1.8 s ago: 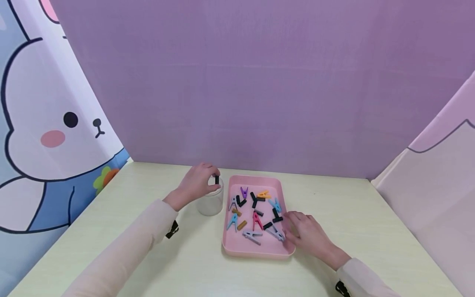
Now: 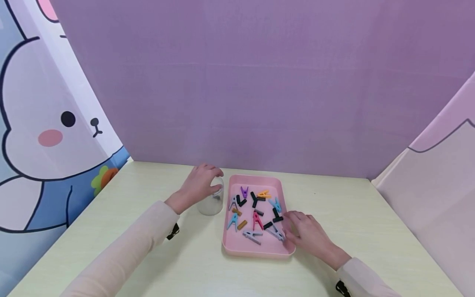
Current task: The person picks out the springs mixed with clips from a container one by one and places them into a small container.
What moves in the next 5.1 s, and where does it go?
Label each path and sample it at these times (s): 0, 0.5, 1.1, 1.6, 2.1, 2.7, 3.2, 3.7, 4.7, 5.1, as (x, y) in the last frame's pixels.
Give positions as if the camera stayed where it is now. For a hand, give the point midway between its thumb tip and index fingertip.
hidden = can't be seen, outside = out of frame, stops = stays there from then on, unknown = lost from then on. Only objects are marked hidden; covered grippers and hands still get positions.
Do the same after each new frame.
gold spring: (242, 224) (242, 224) (242, 224) hidden hidden (245, 221) (244, 205) (233, 185) (210, 178) (210, 182)
left hand: (221, 182) (235, 196) (243, 217) (245, 224) (243, 227) (246, 225) (246, 210) (235, 189) (213, 181) (211, 182)

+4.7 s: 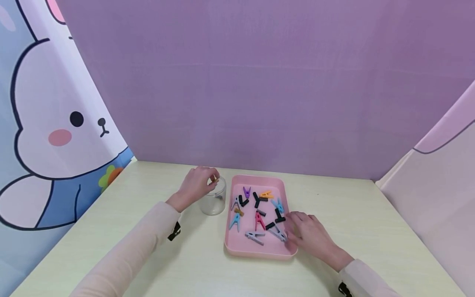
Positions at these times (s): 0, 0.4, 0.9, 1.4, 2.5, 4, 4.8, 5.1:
left hand: (216, 181) (215, 182) (215, 182) (219, 181) (241, 204) (245, 213) stops

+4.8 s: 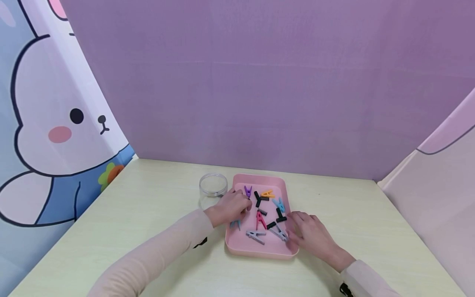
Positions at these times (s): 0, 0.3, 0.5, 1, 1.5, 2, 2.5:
gold spring: hidden hidden hidden (246, 201) (242, 187) (232, 176) hidden
left hand: (246, 213) (246, 210) (246, 209) (249, 203) (248, 193) (238, 179) unknown

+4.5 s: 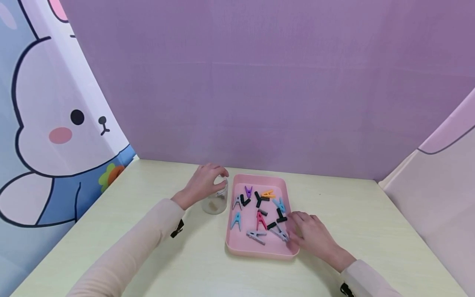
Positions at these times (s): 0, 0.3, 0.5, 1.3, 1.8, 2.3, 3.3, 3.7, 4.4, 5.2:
black spring: (246, 202) (246, 202) (246, 202) (246, 202) hidden hidden (248, 203) (250, 202) (250, 195) (236, 181)
left hand: (226, 180) (234, 184) (239, 189) (250, 201) (251, 203) (249, 201) (250, 205) (252, 204) (254, 196) (239, 182)

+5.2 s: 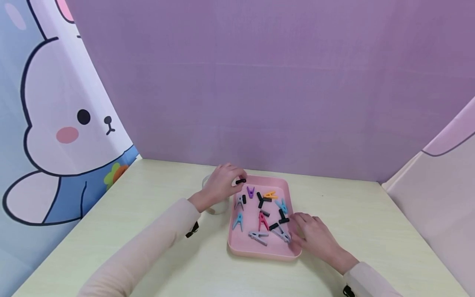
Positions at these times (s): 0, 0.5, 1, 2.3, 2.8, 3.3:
black spring: (240, 181) (226, 179) (219, 181) (222, 196) hidden hidden
left hand: (244, 182) (227, 179) (220, 181) (227, 180) (242, 188) unknown

